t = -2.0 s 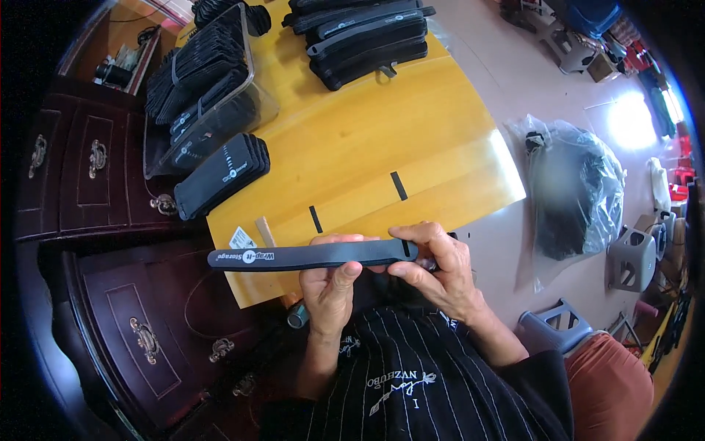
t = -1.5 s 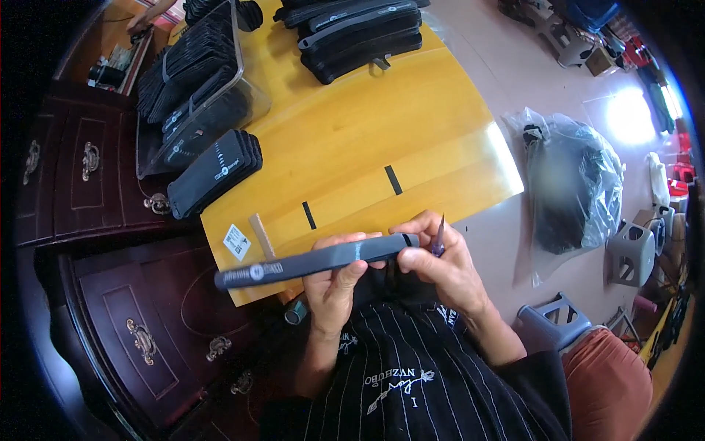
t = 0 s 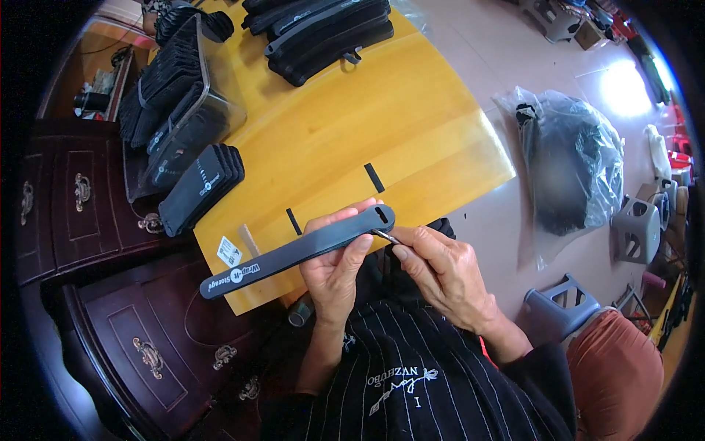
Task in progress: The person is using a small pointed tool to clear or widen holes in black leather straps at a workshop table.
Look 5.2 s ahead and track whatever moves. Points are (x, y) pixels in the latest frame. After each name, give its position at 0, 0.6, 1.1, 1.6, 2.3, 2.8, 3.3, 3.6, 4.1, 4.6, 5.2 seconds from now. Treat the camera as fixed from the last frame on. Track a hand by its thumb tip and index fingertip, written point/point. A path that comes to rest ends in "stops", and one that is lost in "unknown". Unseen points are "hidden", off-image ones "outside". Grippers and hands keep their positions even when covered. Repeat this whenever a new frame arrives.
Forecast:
stack of black straps with white logo: (300, 251) (310, 278) (353, 296) (359, 297) (298, 255) (298, 241) (316, 229) (327, 210) (355, 189) (409, 221) (387, 199)
single black strap with white logo: hidden hidden hidden hidden hidden hidden hidden (330, 207) (356, 192) (443, 96) (479, 42)
small pointed metal tool: (389, 238) (388, 234) (391, 231) (392, 227) (393, 231) (394, 238) (390, 215) (388, 202) (412, 224) (472, 46) (408, 65)
left hand: (366, 236)/(350, 211) (368, 236)/(349, 217) (378, 240)/(363, 233) (382, 239)/(367, 231) (361, 246)/(344, 220) (394, 245)/(374, 220) (398, 246)/(388, 235) (378, 251)/(396, 245) (343, 226)/(383, 246) (391, 253)/(404, 291) (358, 234)/(399, 260)
right hand: (399, 254)/(392, 230) (399, 243)/(390, 229) (395, 244)/(391, 225) (402, 237)/(398, 219) (405, 243)/(397, 217) (410, 249)/(404, 228) (414, 230)/(397, 212) (419, 217)/(401, 198) (372, 253)/(369, 201) (450, 48)/(451, 56) (465, 57)/(477, 58)

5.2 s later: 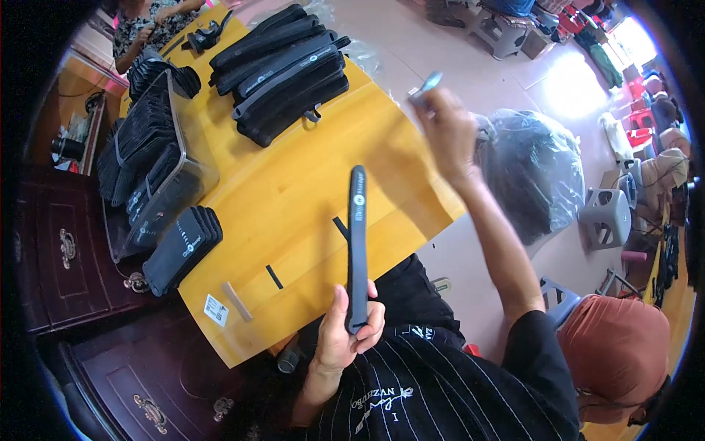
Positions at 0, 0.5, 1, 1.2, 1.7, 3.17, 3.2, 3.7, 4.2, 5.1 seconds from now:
stack of black straps with white logo: (357, 249) (307, 247) (295, 252) (271, 268) (251, 289) (260, 322) (260, 322) (305, 356) (325, 350) (258, 290)
single black strap with white logo: (427, 86) (360, 122) (349, 123) (344, 126) stops
small pointed metal tool: (364, 117) (320, 141) (323, 140) (333, 164) (338, 286) (332, 285) (332, 284) (335, 277) (327, 276) (339, 281)
left hand: (336, 283)/(375, 301) (302, 283)/(336, 289) (300, 290)/(333, 286) (306, 292)/(322, 271) (293, 281)/(292, 257) (297, 296)/(284, 276) (298, 295)/(284, 276) (323, 300)/(294, 293) (331, 294)/(306, 295) (339, 285)/(322, 265)
right hand: (415, 103)/(426, 102) (329, 151)/(337, 142) (327, 153)/(330, 138) (342, 174)/(347, 162) (355, 296)/(354, 282) (349, 290)/(339, 280) (349, 290)/(339, 280) (347, 285)/(339, 271) (339, 284)/(327, 275) (357, 291)/(345, 273)

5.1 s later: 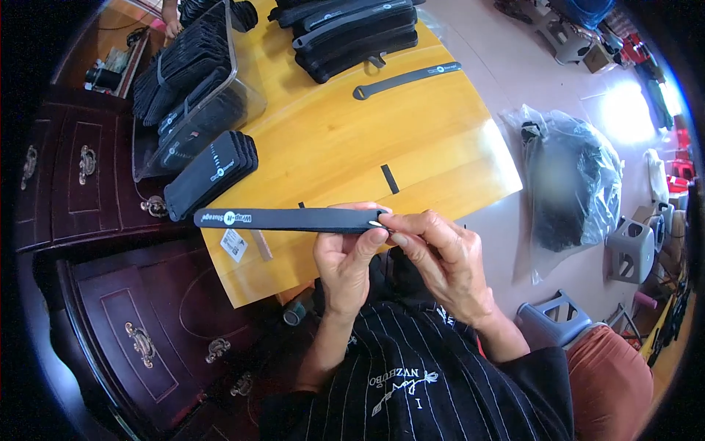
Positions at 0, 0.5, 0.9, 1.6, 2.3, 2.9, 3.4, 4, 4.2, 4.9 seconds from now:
stack of black straps with white logo: (291, 219) (307, 216) (298, 208) (299, 205) (278, 214) (275, 227) (286, 274) (309, 281) (310, 284) (321, 299)
small pointed metal tool: (382, 226) (395, 211) (390, 235) (436, 222) (399, 234) (397, 234) (394, 235) (396, 235) (398, 236) (390, 235)
left hand: (382, 231)/(366, 206) (395, 237)/(385, 218) (362, 235)/(373, 222) (373, 241)/(375, 215) (371, 229)/(363, 203) (372, 230)/(361, 204) (369, 236)/(361, 212) (379, 242)/(366, 225) (380, 243)/(370, 231) (374, 243)/(368, 238)
right hand: (399, 241)/(391, 218) (413, 222)/(409, 202) (408, 246)/(396, 232) (407, 234)/(399, 224) (414, 246)/(415, 233) (415, 244)/(417, 235) (413, 242)/(412, 237) (413, 244)/(410, 240) (415, 245)/(414, 241) (405, 248)/(408, 236)

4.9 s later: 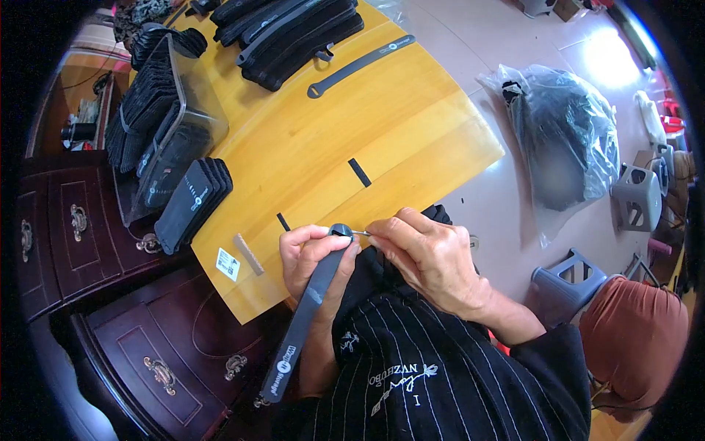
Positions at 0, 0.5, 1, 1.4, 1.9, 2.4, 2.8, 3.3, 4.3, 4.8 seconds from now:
stack of black straps with white logo: (307, 309) (304, 303) (286, 251) (285, 258) (291, 236) (287, 244) (287, 264) (308, 289) (297, 276) (292, 268)
small pointed metal tool: (362, 234) (368, 226) (373, 227) (374, 226) (375, 234) (377, 234) (378, 229) (375, 225) (363, 229) (367, 229)
left hand: (352, 243)/(342, 240) (359, 243)/(348, 237) (350, 247)/(334, 230) (360, 233)/(349, 214) (351, 239)/(350, 218) (363, 237)/(355, 219) (363, 236)/(354, 217) (364, 230)/(347, 221) (364, 239)/(342, 224) (357, 241)/(332, 229)
right hand: (380, 244)/(382, 230) (383, 233)/(383, 221) (388, 233)/(385, 223) (397, 238)/(391, 225) (391, 238)/(384, 236) (396, 241)/(392, 231) (397, 236)/(391, 227) (392, 232)/(384, 222) (379, 236)/(383, 238) (377, 231)/(368, 214)

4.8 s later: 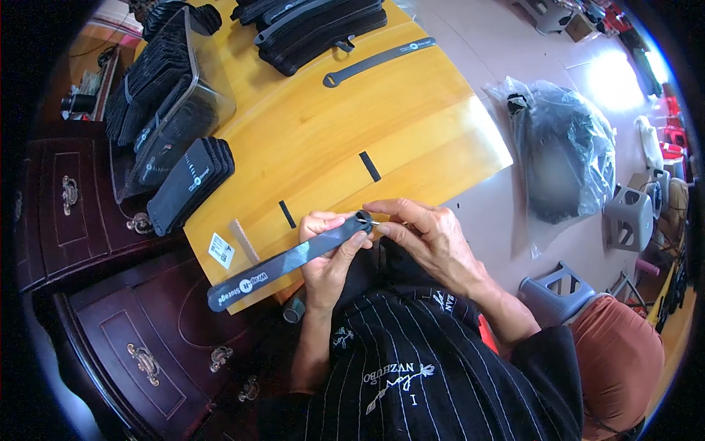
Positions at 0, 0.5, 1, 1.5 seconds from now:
stack of black straps with white logo: (293, 259) (298, 230) (310, 199) (300, 204)
small pointed metal tool: (376, 224) (374, 236) (384, 243) (360, 221)
left hand: (362, 235)/(338, 221) (361, 247)/(345, 221) (389, 249)/(352, 211) (377, 252)/(346, 218)
right hand: (385, 226)/(377, 209) (391, 242)/(381, 229) (403, 251)/(394, 237) (387, 229)/(377, 211)

